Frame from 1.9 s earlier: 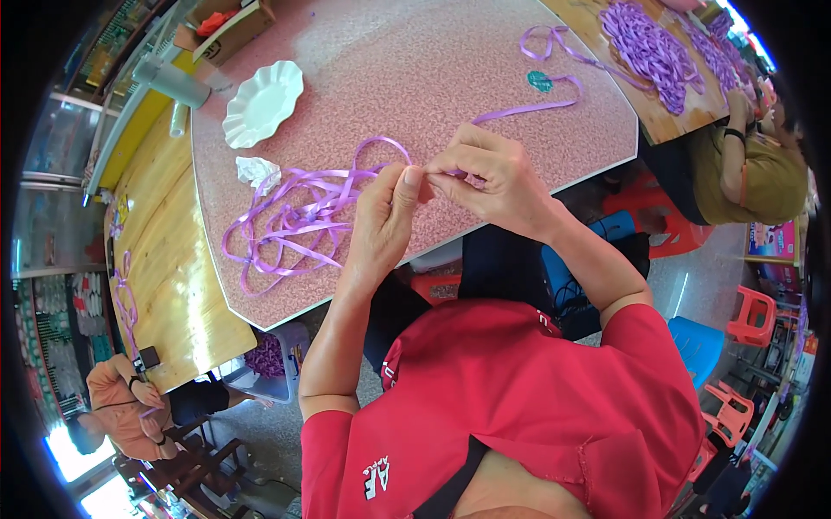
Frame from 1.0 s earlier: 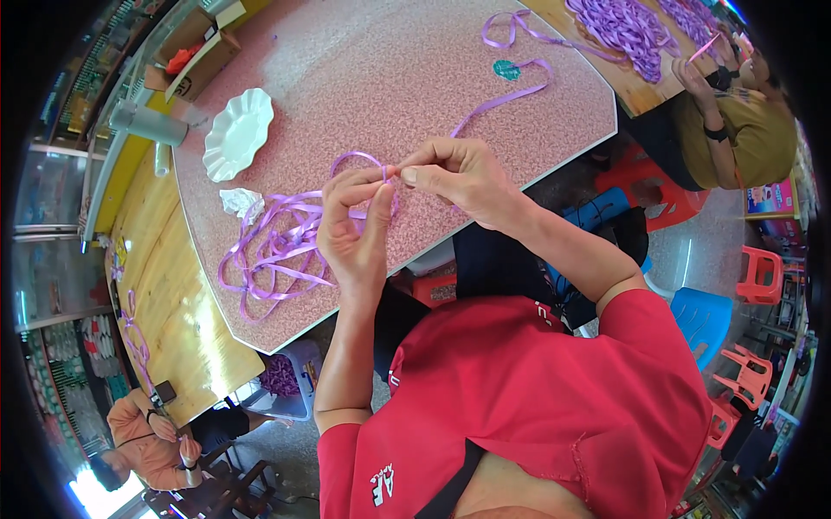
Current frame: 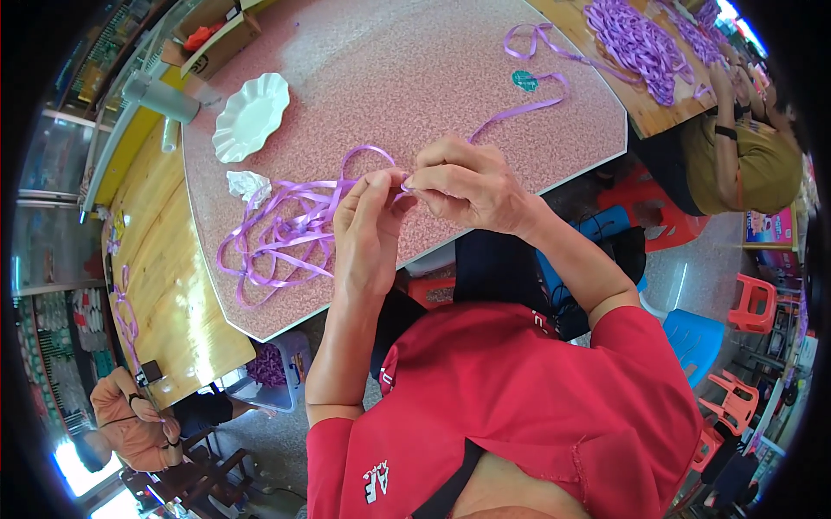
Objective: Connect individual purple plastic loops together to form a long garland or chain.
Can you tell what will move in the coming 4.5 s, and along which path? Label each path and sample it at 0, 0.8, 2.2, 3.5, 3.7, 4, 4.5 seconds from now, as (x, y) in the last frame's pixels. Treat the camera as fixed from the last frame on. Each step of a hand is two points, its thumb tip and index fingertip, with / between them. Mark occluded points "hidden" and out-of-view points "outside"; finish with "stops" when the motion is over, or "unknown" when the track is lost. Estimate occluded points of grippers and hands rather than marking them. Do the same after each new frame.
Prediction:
purple ribbon loop: (478, 131) (483, 130) (499, 137) (495, 139) (497, 140) (491, 154) (493, 142)
left hand: (383, 177)/(397, 175) (406, 179)/(400, 172) (414, 187)/(400, 177) (425, 201)/(409, 175) (417, 211)/(413, 198) (393, 249)/(387, 246) (406, 212)/(396, 195)
right hand: (421, 190)/(418, 181) (421, 175)/(419, 176) (425, 174)/(417, 178) (437, 191)/(433, 188) (432, 204)/(431, 199) (429, 232)/(426, 227) (433, 202)/(430, 198)

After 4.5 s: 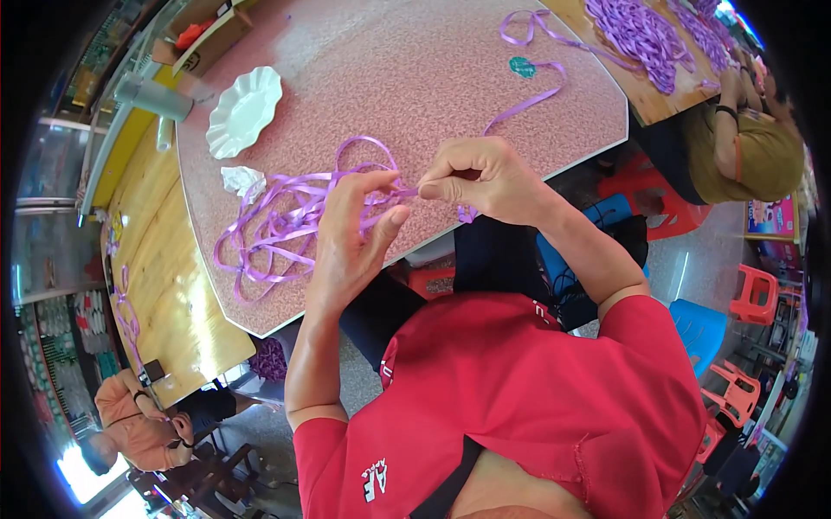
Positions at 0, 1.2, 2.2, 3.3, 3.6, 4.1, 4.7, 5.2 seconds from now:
purple ribbon loop: (488, 130) (487, 136) (412, 162) (436, 146) (441, 145) (437, 102) (412, 152) (391, 167)
left hand: (400, 204)/(390, 187) (410, 215)/(409, 192) (250, 248)/(250, 244) (509, 208)/(504, 143) (477, 132)/(500, 97) (283, 146)/(306, 112) (294, 157)/(322, 132) (412, 172)/(409, 166)
right hand: (427, 193)/(425, 189) (432, 198)/(426, 186) (522, 135)/(519, 130) (529, 133)/(512, 122) (505, 170)/(492, 139) (633, 97)/(619, 75) (595, 87)/(589, 67) (412, 173)/(394, 158)

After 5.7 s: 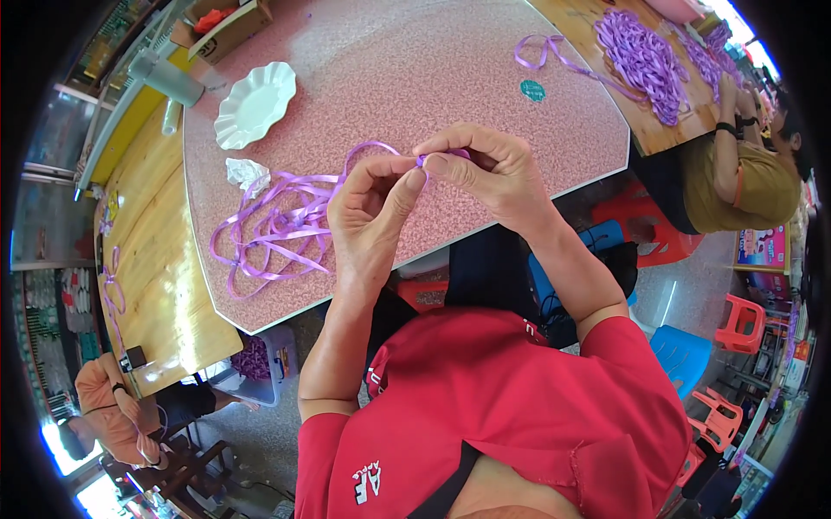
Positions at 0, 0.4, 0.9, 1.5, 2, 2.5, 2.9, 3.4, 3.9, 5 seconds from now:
purple ribbon loop: (421, 161) (418, 188) (417, 169) (426, 175) (427, 177) (426, 180) (428, 185) (437, 193) (418, 175) hidden
purple ribbon loop: (560, 54) (560, 54) (560, 54) (560, 54) (560, 54) (560, 54) (560, 54) (560, 54) (560, 54) (484, 90)
left hand: (418, 177)/(413, 159) (410, 175)/(407, 162) (413, 176)/(406, 164) (420, 186)/(416, 175) (424, 189)/(420, 178) (423, 190)/(420, 183) (429, 196)/(426, 188) (434, 202)/(428, 196) (394, 191)/(391, 183) (424, 179)/(420, 146)
right hand: (432, 167)/(420, 154) (451, 162)/(439, 139) (437, 177)/(427, 157) (442, 170)/(427, 161) (440, 184)/(439, 166) (447, 188)/(442, 180) (447, 196)/(440, 181) (449, 198)/(443, 182) (471, 177)/(461, 148) (440, 163)/(438, 156)

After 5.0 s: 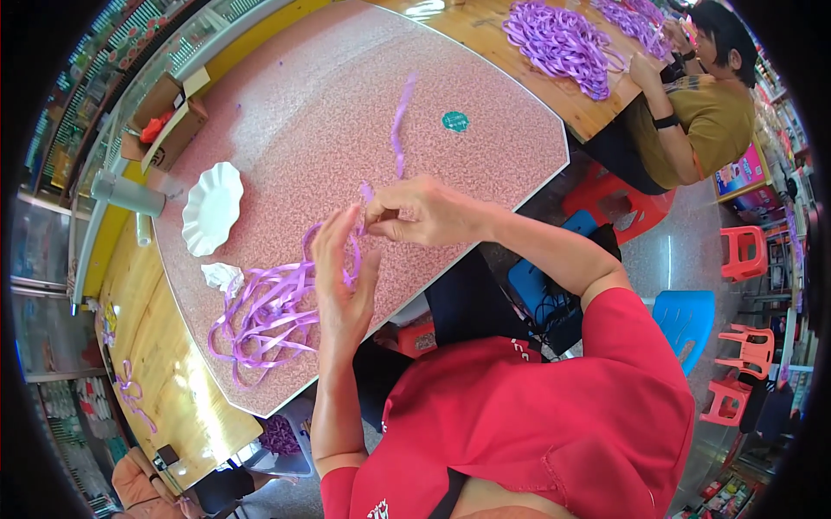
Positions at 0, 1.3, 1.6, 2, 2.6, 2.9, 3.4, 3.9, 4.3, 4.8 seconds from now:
purple ribbon loop: (397, 149) (374, 215) (377, 210) (403, 185) (390, 194) (397, 200) (404, 201) (415, 192) (421, 198) (428, 207)
left hand: (370, 249)/(357, 220) (336, 250)/(343, 252) (309, 241)/(316, 247) (243, 224)/(219, 219) (316, 226)/(334, 241) (324, 237)/(333, 243) (334, 240)/(346, 253) (350, 252)/(346, 250) (338, 260)/(328, 261) (357, 252)/(353, 247)
right hand: (382, 229)/(378, 222) (351, 258)/(319, 236) (329, 236)/(319, 232) (339, 202)/(336, 196) (342, 233)/(329, 226) (350, 242)/(339, 232) (356, 247)/(349, 240) (363, 239)/(357, 231) (361, 236)/(359, 232) (360, 235)/(365, 244)

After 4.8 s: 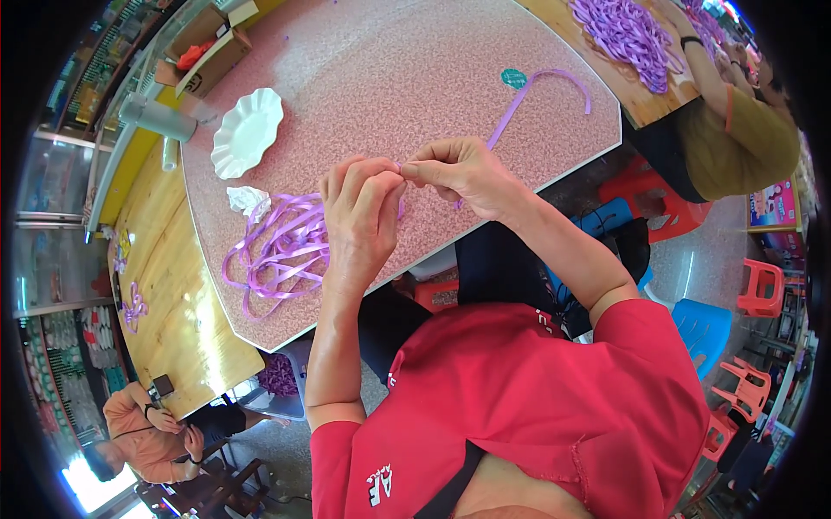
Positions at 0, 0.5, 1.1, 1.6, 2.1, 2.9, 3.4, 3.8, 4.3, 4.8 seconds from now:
purple ribbon loop: (493, 139) (491, 147) (491, 140) (492, 142) (494, 139) (495, 140) (498, 133) (499, 133) (499, 136) (489, 157)
left hand: (399, 185)/(397, 179) (401, 191)/(393, 185) (367, 171)/(382, 167) (385, 178)/(383, 171) (394, 176)/(389, 173) (395, 180)/(380, 178) (392, 184)/(382, 178) (400, 190)/(389, 176) (402, 199)/(400, 187) (383, 235)/(382, 250)
right hand: (405, 168)/(409, 180) (402, 170)/(404, 180) (409, 178)/(401, 169) (407, 182)/(401, 172) (406, 172)/(403, 173) (410, 180)/(401, 177) (409, 182)/(403, 173) (412, 183)/(407, 176) (422, 189)/(421, 184) (418, 234)/(421, 227)

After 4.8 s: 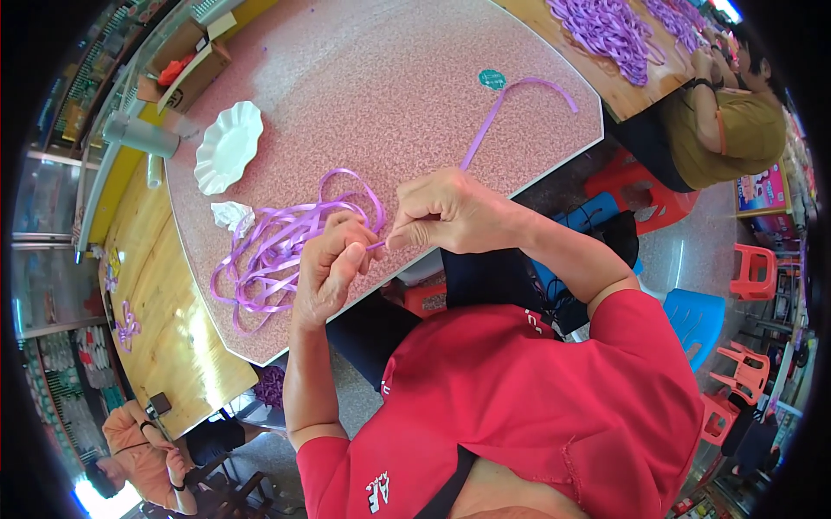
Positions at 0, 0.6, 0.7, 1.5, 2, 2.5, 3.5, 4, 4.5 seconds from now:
purple ribbon loop: (467, 161) (476, 140) (478, 137) (465, 160) (431, 178) (414, 197) (431, 212) (430, 197) (427, 204)
left hand: (365, 245)/(365, 260) (353, 208)/(377, 211) (374, 212)/(380, 210) (430, 206)/(432, 191) (325, 276)/(327, 275) (374, 218)/(374, 221) (334, 196)/(333, 188) (260, 163)/(225, 159) (315, 178)/(328, 189)
right hand: (399, 242)/(402, 235) (414, 197)/(419, 203) (414, 197)/(419, 202) (524, 53)/(494, 68) (558, 39)/(546, 43) (421, 153)/(402, 120) (360, 188)/(353, 183) (354, 163)/(349, 167) (350, 161)/(346, 161)

